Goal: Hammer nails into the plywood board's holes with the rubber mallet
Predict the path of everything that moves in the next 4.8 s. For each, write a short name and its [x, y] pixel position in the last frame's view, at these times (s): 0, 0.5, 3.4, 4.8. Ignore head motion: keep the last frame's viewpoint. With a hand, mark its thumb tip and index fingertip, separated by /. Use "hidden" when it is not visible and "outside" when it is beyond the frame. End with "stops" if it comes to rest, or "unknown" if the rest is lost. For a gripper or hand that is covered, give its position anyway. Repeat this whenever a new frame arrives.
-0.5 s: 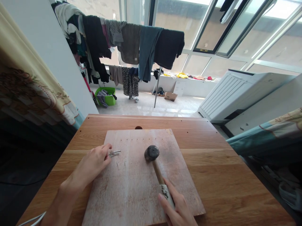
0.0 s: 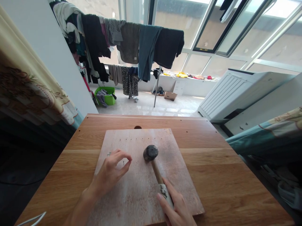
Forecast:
metal nail: hidden hidden [111, 152] [137, 158]
left hand: [127, 161]/[130, 163] [128, 162]/[130, 163] [114, 151]/[113, 151] [135, 158]/[138, 159]
right hand: [162, 201]/[161, 182] [161, 198]/[161, 180] [168, 197]/[166, 182] [166, 195]/[165, 181]

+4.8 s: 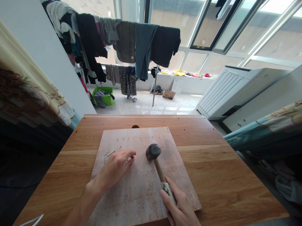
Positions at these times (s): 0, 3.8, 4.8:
rubber mallet: [160, 173] hidden [169, 174]
metal nail: hidden [104, 156] [140, 156]
left hand: [132, 158]/[135, 158] [102, 157]/[103, 155] [137, 157]/[141, 159]

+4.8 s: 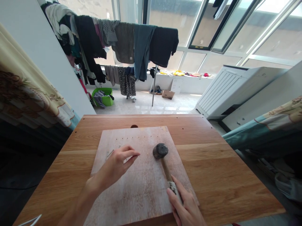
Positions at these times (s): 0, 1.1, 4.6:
metal nail: hidden [106, 156] [148, 155]
left hand: [136, 156]/[140, 157] [140, 158]/[146, 155] [147, 155]/[149, 158]

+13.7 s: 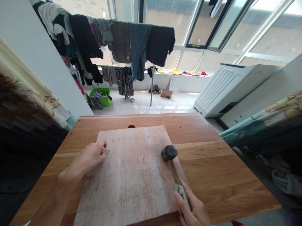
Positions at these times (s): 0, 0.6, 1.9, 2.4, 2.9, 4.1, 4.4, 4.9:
rubber mallet: [176, 175] hidden [178, 175] [178, 175] [178, 175] [182, 179] [185, 175] [171, 161]
metal nail: [107, 153] [107, 151] [162, 156] stops
left hand: [102, 153]/[105, 151] [104, 154]/[107, 151] [160, 156]/[162, 160] [160, 155]/[162, 159] [159, 156]/[161, 160] [159, 155]/[164, 148] [162, 158]/[165, 143] [113, 173]/[118, 167]

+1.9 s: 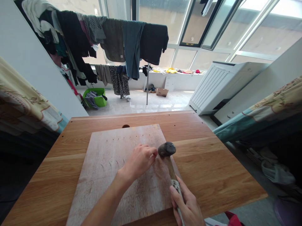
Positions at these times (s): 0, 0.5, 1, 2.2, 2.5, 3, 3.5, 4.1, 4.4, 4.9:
rubber mallet: [172, 172] [172, 172] [172, 173] [175, 176] [178, 172] [166, 159] [163, 161] [214, 150] [222, 148] [192, 149]
plywood board: [128, 170] [128, 170] [128, 170] [128, 170] [128, 170] [128, 170] [127, 170] [181, 156] [188, 156] [158, 158]
left hand: [154, 155]/[156, 158] [154, 153]/[156, 158] [153, 154]/[156, 159] [153, 154]/[158, 147] [156, 157]/[159, 141] [105, 174]/[111, 169] [84, 192]/[86, 180] [157, 189]/[162, 176] [167, 185]/[172, 176] [125, 189]/[131, 178]
right hand: [172, 184]/[169, 175] [172, 184]/[170, 175] [171, 184]/[169, 175] [175, 192]/[172, 177] [175, 186]/[173, 174] [162, 164]/[160, 161] [171, 169]/[170, 159] [219, 152]/[214, 150] [229, 150]/[226, 150] [201, 151]/[198, 147]

